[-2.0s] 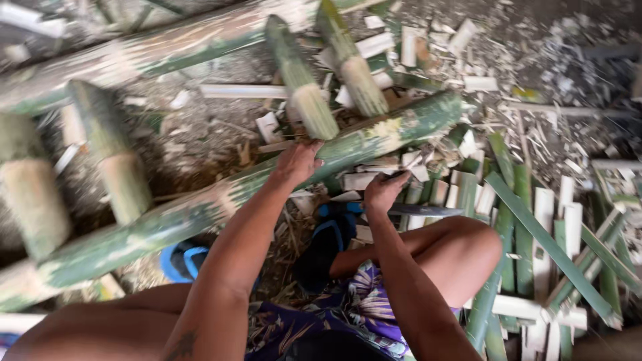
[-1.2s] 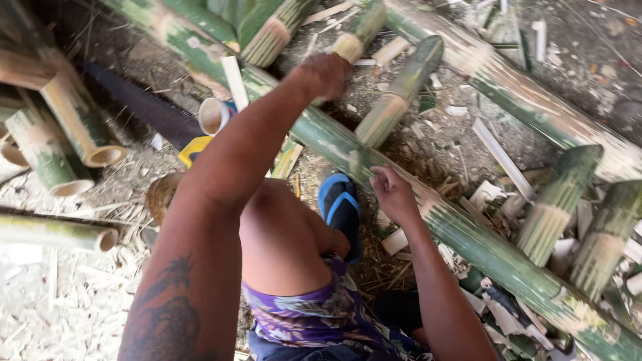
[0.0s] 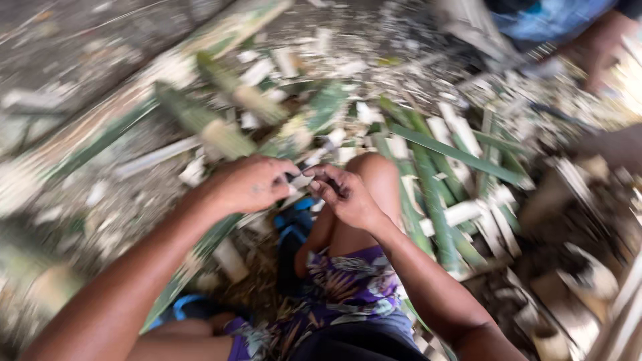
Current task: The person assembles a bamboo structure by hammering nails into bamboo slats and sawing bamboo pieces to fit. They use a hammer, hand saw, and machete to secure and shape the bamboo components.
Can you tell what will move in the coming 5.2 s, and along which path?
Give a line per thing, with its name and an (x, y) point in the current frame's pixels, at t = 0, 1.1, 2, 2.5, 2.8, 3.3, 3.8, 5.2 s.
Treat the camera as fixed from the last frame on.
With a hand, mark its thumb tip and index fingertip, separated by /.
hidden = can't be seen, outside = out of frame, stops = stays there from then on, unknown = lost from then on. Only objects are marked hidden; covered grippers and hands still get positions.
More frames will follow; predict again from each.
long thin green bamboo strip: hidden (579, 258) (432, 172) (386, 94) (252, 137) (215, 174) (208, 170) (208, 170)
left hand: (290, 191)/(294, 174) (436, 231)/(436, 227) (436, 192)/(434, 188) (300, 134)/(299, 116) (203, 174)/(200, 156) (29, 300)/(24, 291) outside outside
right hand: (317, 186)/(309, 175) (523, 230)/(521, 219) (450, 136)/(447, 126) (358, 113)/(361, 109) (265, 136)/(260, 133) (147, 279)/(139, 276) (81, 359)/(71, 358) outside

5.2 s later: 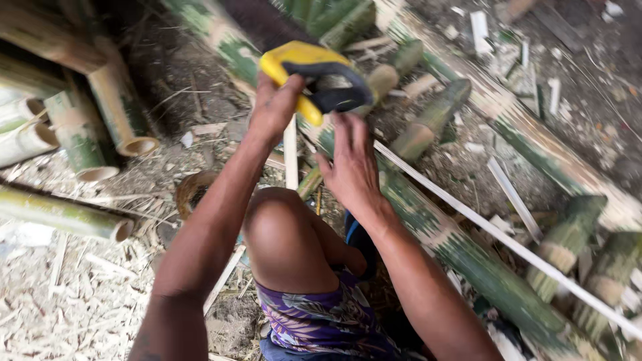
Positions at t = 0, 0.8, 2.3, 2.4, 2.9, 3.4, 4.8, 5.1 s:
long thin green bamboo strip: (507, 240) (480, 231) (516, 270) (516, 269) (516, 275) (508, 263) (490, 256) (509, 276)
hand saw with yellow handle: (276, 40) (597, 271) (589, 275) (591, 275) (602, 277) (608, 272) (575, 256) (568, 253)
left hand: (295, 78)/(283, 66) (462, 233)/(472, 222) (505, 259)/(506, 257) (501, 258)/(498, 256) (502, 264)/(506, 256) (498, 256)/(507, 246) (487, 257)/(496, 256) (506, 273)/(501, 270)
right hand: (318, 157)/(337, 111) (523, 300)/(534, 304) (530, 322)/(537, 323) (525, 318)/(531, 320) (532, 318)/(540, 320) (539, 320)/(543, 323) (518, 311)/(527, 314) (520, 307)/(526, 312)

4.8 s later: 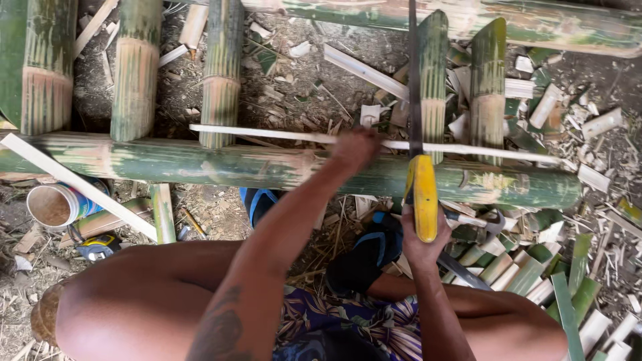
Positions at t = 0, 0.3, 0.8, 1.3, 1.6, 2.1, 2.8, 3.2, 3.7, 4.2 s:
long thin green bamboo strip: (376, 143) (405, 148) (395, 140) (405, 141) (403, 139) (401, 138) (242, 77) (54, 182) (86, 172) (78, 165)
hand saw with yellow handle: (415, 120) (415, 116) (437, 117) (433, 107) (440, 104) (444, 105) (398, 61) (116, 135) (53, 184) (87, 178)
left hand: (374, 148)/(382, 138) (399, 150)/(397, 146) (385, 144)/(381, 135) (393, 147)/(396, 131) (392, 144)/(395, 130) (393, 141)/(396, 128) (276, 68)/(289, 52) (66, 168)/(44, 152) (86, 184)/(87, 172) (84, 187)/(86, 170)
right hand: (407, 206)/(417, 201) (409, 196)/(418, 196) (429, 197)/(435, 194) (427, 193)/(431, 190) (430, 192)/(436, 190) (430, 192)/(437, 189) (394, 172)/(403, 164) (222, 198)/(222, 186) (149, 215)/(148, 202) (183, 216)/(183, 208)

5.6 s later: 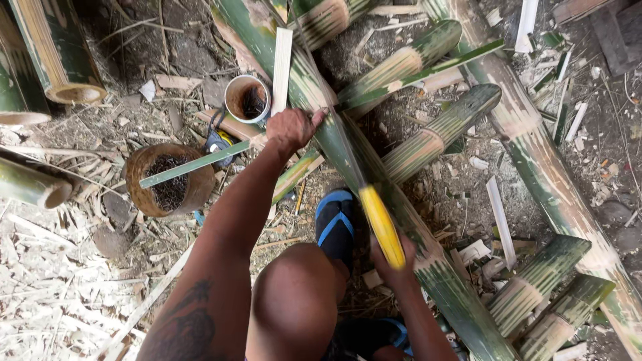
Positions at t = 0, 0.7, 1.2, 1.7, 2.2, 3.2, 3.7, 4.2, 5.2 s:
long thin green bamboo strip: (323, 113) (331, 115) (334, 114) (334, 113) (337, 111) (240, 149) (246, 145) (246, 148) (288, 133)
hand saw with yellow handle: (349, 150) (346, 136) (340, 119) (341, 120) (347, 134) (389, 146) (353, 153) (352, 148) (358, 129)
left hand: (325, 113)/(310, 116) (327, 117)/(310, 129) (329, 118)/(314, 128) (329, 115)/(317, 118) (329, 114)/(317, 116) (317, 121)/(307, 125) (330, 111)/(314, 120) (330, 110)/(314, 118) (322, 120)/(316, 128)
right hand: (372, 240)/(375, 242) (365, 216)/(369, 211) (356, 190)/(362, 196) (359, 196)/(364, 196) (368, 222)/(373, 218) (388, 233)/(388, 233) (373, 241)/(377, 237) (373, 233)/(377, 227) (378, 221)/(379, 218)

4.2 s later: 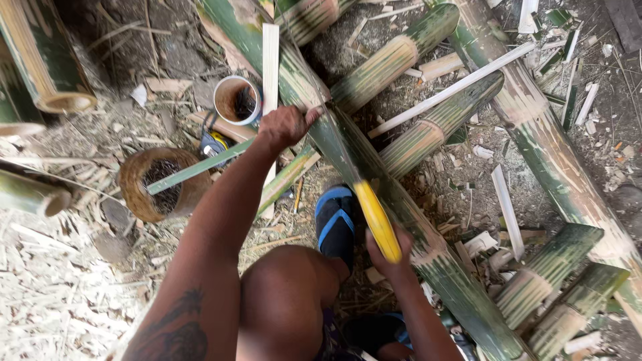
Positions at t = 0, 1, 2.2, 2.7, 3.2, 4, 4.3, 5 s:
long thin green bamboo strip: (239, 148) (281, 132) (291, 128) (250, 83) (249, 138) (242, 145) (239, 150) (232, 149)
hand saw with yellow handle: (345, 145) (350, 125) (339, 115) (367, 136) (340, 139) (343, 149) (334, 127) (327, 108)
left hand: (323, 107)/(307, 115) (315, 118)/(310, 126) (329, 117)/(311, 129) (267, 87)/(265, 80) (305, 124)/(303, 123) (321, 114)/(304, 121) (322, 118)/(302, 122) (319, 114)/(299, 128)
right hand: (369, 231)/(373, 225) (373, 219)/(375, 216) (359, 199)/(363, 201) (381, 227)/(382, 223) (360, 226)/(362, 222) (363, 240)/(367, 234) (352, 210)/(357, 213) (351, 189)/(354, 184)

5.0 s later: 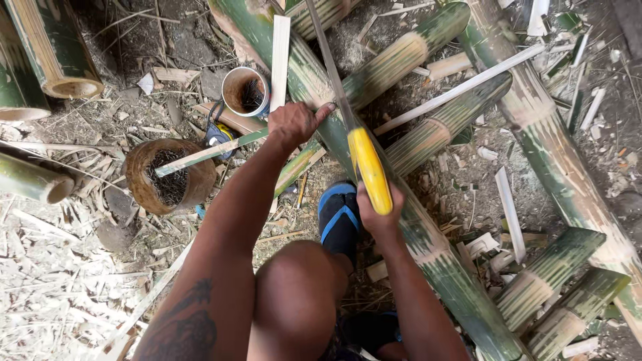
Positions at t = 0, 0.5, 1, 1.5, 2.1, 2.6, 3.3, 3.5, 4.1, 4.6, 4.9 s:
long thin green bamboo strip: (246, 139) (278, 120) (305, 116) (308, 117) (312, 114) (340, 56) (430, 223) (427, 217) (427, 223) (422, 219) (404, 198)
hand saw with yellow handle: (342, 100) (352, 113) (351, 135) (344, 113) (391, 85) (415, 66) (403, 62) stops
claw hammer with red and black handle: hidden hidden hidden hidden hidden hidden outside outside outside outside (488, 290)
left hand: (334, 107)/(313, 120) (307, 109)/(302, 123) (335, 101)/(325, 106) (334, 101)/(325, 107) (332, 111)/(327, 118) (328, 43)/(328, 44) (415, 242)/(432, 234) (414, 244)/(429, 236) (427, 258)/(447, 247) (433, 217)/(439, 207) (312, 93)/(306, 87)
right hand: (363, 183)/(366, 178) (373, 206)/(375, 198) (370, 221)/(373, 220) (363, 196)/(366, 193) (401, 164)/(402, 167) (455, 152)/(470, 126) (432, 267)/(446, 255) (434, 290)/(440, 287) (454, 328)/(449, 329) (474, 331)/(493, 343) (425, 274)/(455, 272)

